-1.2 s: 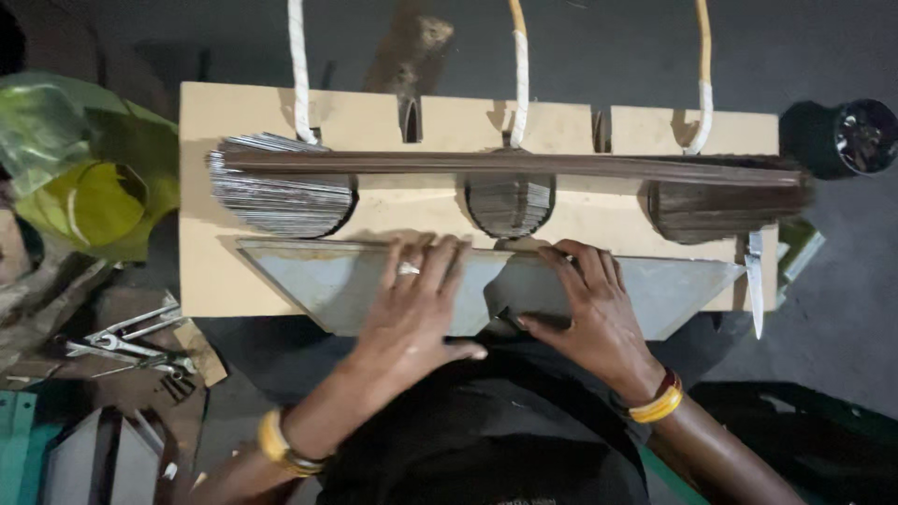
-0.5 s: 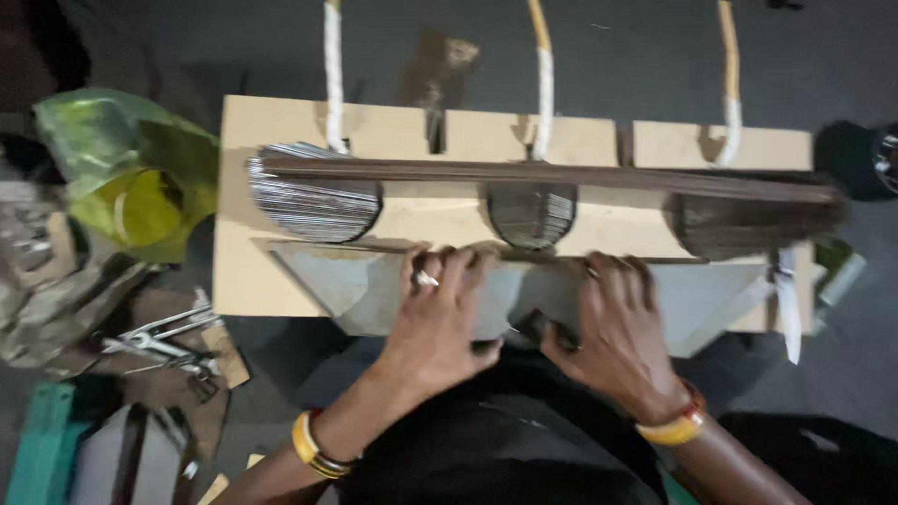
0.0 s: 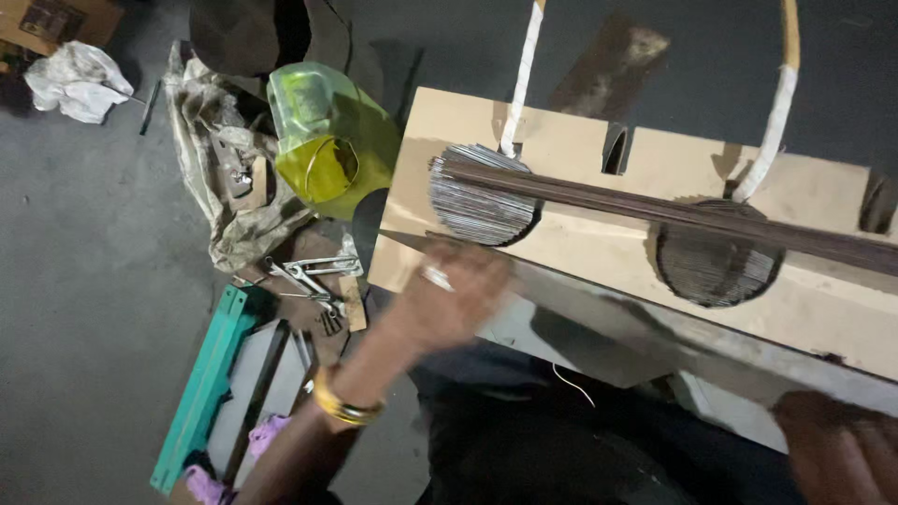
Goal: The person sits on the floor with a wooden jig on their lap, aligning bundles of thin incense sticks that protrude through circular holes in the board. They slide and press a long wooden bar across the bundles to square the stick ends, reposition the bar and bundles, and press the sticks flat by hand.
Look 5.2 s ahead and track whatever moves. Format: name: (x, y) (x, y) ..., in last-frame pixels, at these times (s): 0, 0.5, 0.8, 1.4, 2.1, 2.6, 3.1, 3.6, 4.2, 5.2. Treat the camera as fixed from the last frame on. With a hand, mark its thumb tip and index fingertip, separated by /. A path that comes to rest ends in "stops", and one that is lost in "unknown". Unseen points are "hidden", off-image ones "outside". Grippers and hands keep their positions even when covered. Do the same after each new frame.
thin grey notched metal sheet: (666, 337) (670, 248) (672, 233) (724, 237) (715, 230) (729, 235) (729, 240) (732, 238) hidden hidden
thin grey notched metal sheet: hidden (682, 348) (682, 348) (682, 348) (682, 348) (682, 348) (682, 348) (682, 348) (682, 355) (805, 288)
left hand: (485, 267)/(526, 268) (419, 175)/(414, 162) (404, 170)/(400, 154) (420, 174)/(397, 161) (485, 199)/(491, 131) (577, 225)/(619, 132) (594, 223)/(637, 123) (599, 225)/(650, 121) (633, 398)/(648, 303) (733, 282)/(799, 270)
right hand: (768, 415)/(785, 402) (792, 304)/(795, 298) (764, 285)/(788, 271) (832, 268)/(863, 271) (820, 269)/(896, 216) (862, 292)/(892, 218) (870, 294)/(891, 229) (861, 281)/outside (699, 411)/(750, 343) outside

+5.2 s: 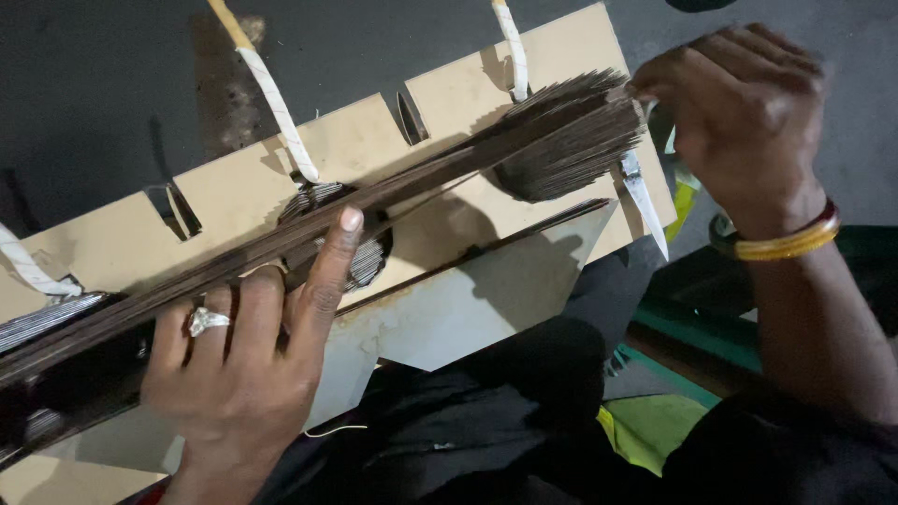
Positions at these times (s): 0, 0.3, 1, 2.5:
thin grey notched metal sheet: (344, 245) (344, 225) (331, 214) (307, 225)
left hand: (308, 273)/(338, 230) (308, 243)/(364, 191) (275, 239)/(273, 248) (270, 260)/(190, 182)
right hand: (694, 67)/(663, 94) (679, 75)/(670, 94) (634, 108)/(623, 77) (500, 158)/(447, 140)

